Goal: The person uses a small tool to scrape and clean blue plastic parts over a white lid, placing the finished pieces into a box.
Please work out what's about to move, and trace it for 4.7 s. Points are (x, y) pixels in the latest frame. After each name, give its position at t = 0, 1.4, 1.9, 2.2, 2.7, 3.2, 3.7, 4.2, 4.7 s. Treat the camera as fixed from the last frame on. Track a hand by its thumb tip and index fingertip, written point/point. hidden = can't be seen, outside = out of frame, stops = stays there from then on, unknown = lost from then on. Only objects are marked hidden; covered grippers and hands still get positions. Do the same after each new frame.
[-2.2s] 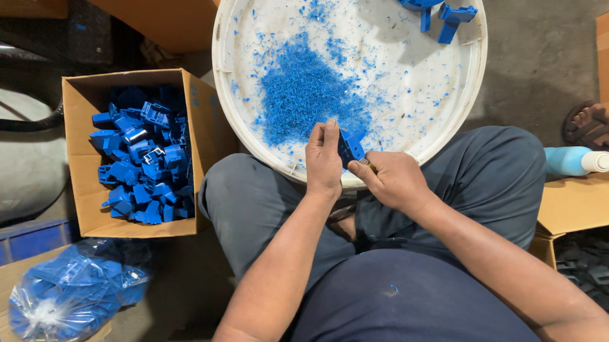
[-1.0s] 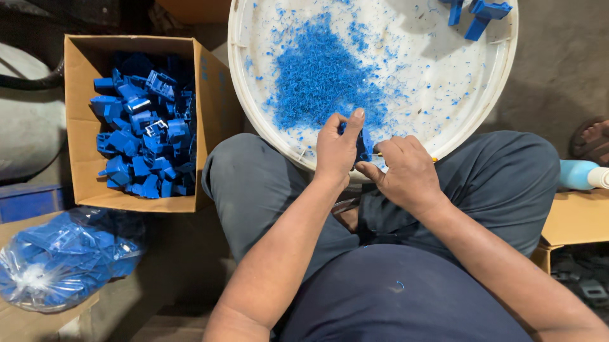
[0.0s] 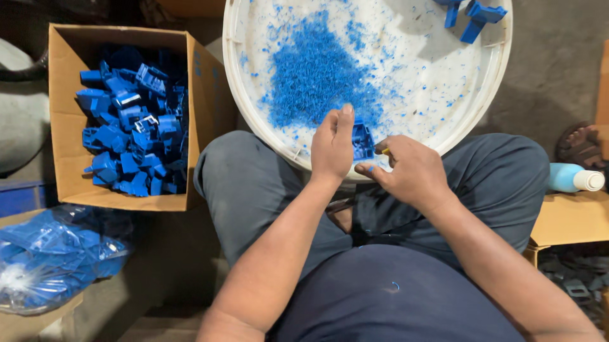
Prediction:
blue plastic housing part: (362, 142) (355, 140) (372, 144) (403, 142) (418, 133) (358, 134) (333, 144) (317, 125) (329, 127)
yellow utility knife: (385, 151) (385, 157) (395, 157) (398, 151) (402, 142) (406, 133) (399, 125) (348, 151) (343, 144)
left hand: (349, 107)/(351, 128) (325, 117)/(349, 121) (359, 126)/(358, 118) (418, 146)/(398, 128) (412, 124)/(400, 108) (362, 146)/(345, 129) (319, 126)/(319, 127) (311, 110)/(306, 109) (320, 111)/(315, 114)
right hand: (361, 168)/(381, 150) (371, 172)/(374, 153) (388, 167)/(384, 158) (381, 132)/(379, 130) (397, 121)/(393, 111) (398, 145)/(392, 136) (397, 141)/(394, 118) (363, 165)/(350, 141) (352, 159)/(338, 135)

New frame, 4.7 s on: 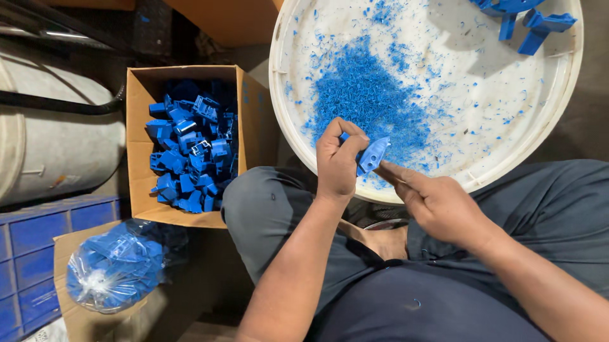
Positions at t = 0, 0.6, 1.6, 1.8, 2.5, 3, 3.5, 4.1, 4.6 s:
blue plastic housing part: (372, 156) (365, 159) (360, 150) (356, 157) (365, 164) (361, 162) (368, 160) (364, 159) (400, 163)
yellow utility knife: (388, 173) (398, 181) (395, 162) (396, 175) (385, 182) (399, 183) (396, 171) (411, 169) (417, 147)
left hand: (362, 139)/(357, 142) (355, 139)/(351, 145) (352, 131)/(354, 125) (348, 138)/(348, 140) (357, 149)/(354, 153) (351, 145)/(349, 150) (356, 143)/(355, 151) (357, 138)/(355, 145) (414, 169)/(401, 143)
right hand: (399, 190)/(382, 163) (407, 200)/(397, 168) (403, 182)/(391, 156) (409, 192)/(394, 170) (399, 200)/(382, 179) (405, 198)/(389, 168) (412, 192)/(398, 166) (413, 184)/(409, 161) (415, 163)/(408, 172)

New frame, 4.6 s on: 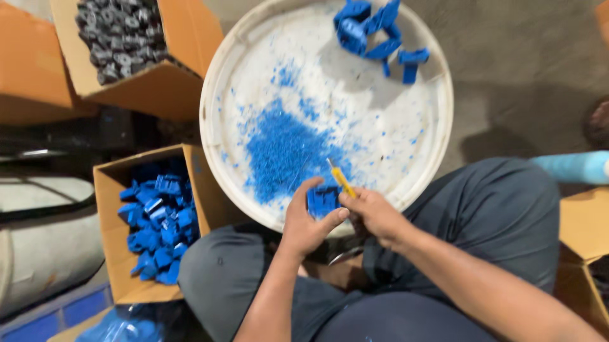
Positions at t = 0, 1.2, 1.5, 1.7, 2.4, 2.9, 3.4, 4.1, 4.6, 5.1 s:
blue plastic housing part: (324, 200) (324, 217) (322, 215) (323, 212) (323, 209) (313, 203) (321, 206) (322, 207) (316, 204) (320, 208)
yellow utility knife: (342, 181) (339, 223) (338, 222) (338, 217) (338, 208) (349, 197) (339, 209) (338, 207) (348, 197) (342, 208)
left hand: (335, 203)/(322, 183) (337, 240)/(334, 207) (339, 236)/(333, 206) (344, 228)/(333, 201) (349, 217)/(329, 195) (341, 216)/(321, 191) (347, 221)/(326, 191) (351, 216)/(325, 193) (342, 213)/(322, 190) (341, 219)/(324, 192)
right hand: (342, 195)/(341, 204) (351, 228)/(348, 214) (349, 228)/(346, 214) (351, 223)/(347, 211) (349, 216)/(344, 203) (357, 203)/(352, 198) (349, 212)/(343, 205) (348, 213)/(342, 202) (355, 202)/(351, 200) (351, 212)/(345, 205)

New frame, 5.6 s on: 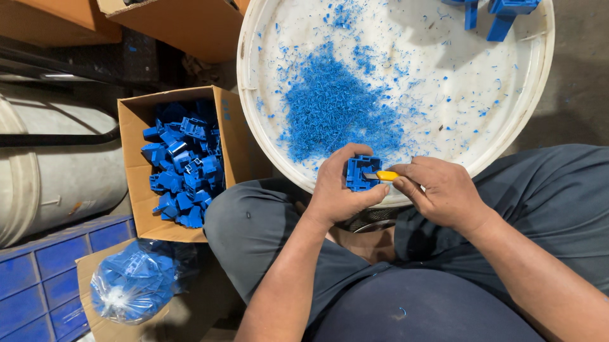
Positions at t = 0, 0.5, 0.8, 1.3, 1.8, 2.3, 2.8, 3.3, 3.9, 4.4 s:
right hand: (395, 182)/(390, 171) (395, 174)/(391, 168) (399, 173)/(398, 176) (396, 176)/(400, 180) (397, 180)/(387, 159) (396, 170)/(394, 177) (395, 176)/(393, 179) (389, 176)/(389, 180) (392, 176)/(387, 165) (391, 178)/(385, 164)

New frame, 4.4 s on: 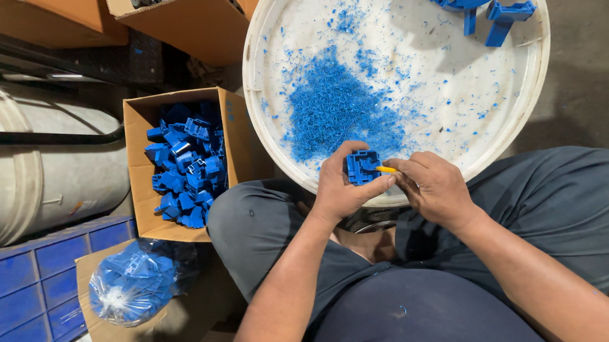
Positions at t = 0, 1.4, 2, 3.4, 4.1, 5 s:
blue plastic housing part: (363, 167) (363, 176) (366, 180) (367, 181) (364, 182) (362, 183)
yellow utility knife: (385, 169) (381, 186) (385, 186) (383, 188) (381, 183) (380, 190)
left hand: (391, 180)/(371, 154) (380, 195)/(375, 166) (381, 201)/(379, 167) (380, 203)/(380, 170) (385, 195)/(375, 165) (382, 205)/(375, 171)
right hand: (392, 177)/(387, 163) (393, 196)/(385, 179) (392, 193)/(390, 176) (391, 195)/(391, 178) (389, 191)/(389, 176) (388, 193)/(394, 192)

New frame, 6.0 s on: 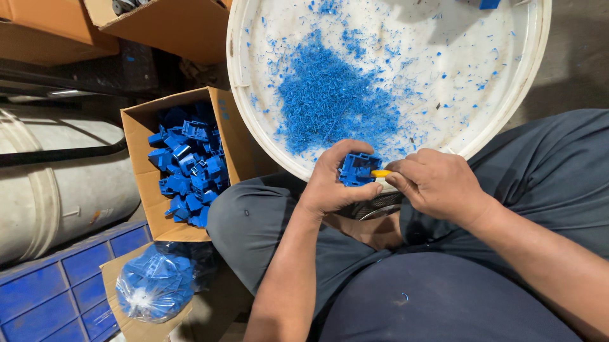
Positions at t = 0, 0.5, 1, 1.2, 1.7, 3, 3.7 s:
blue plastic housing part: (359, 169) (359, 170) (358, 168) (358, 168) (359, 165) (352, 147) hidden
yellow utility knife: (380, 174) (379, 177) (379, 173) (379, 170) (383, 163) (401, 134) hidden
left hand: (378, 189)/(372, 154) (379, 190)/(372, 157) (378, 186)/(369, 153) (378, 184)/(368, 152) (383, 184)/(368, 148) (376, 167)/(358, 131) (366, 144)/(362, 135)
right hand: (389, 178)/(393, 172) (387, 182)/(390, 171) (385, 177)/(388, 172) (385, 171)/(388, 172) (395, 164)/(396, 171) (402, 141)/(400, 132) (377, 117)/(376, 110)

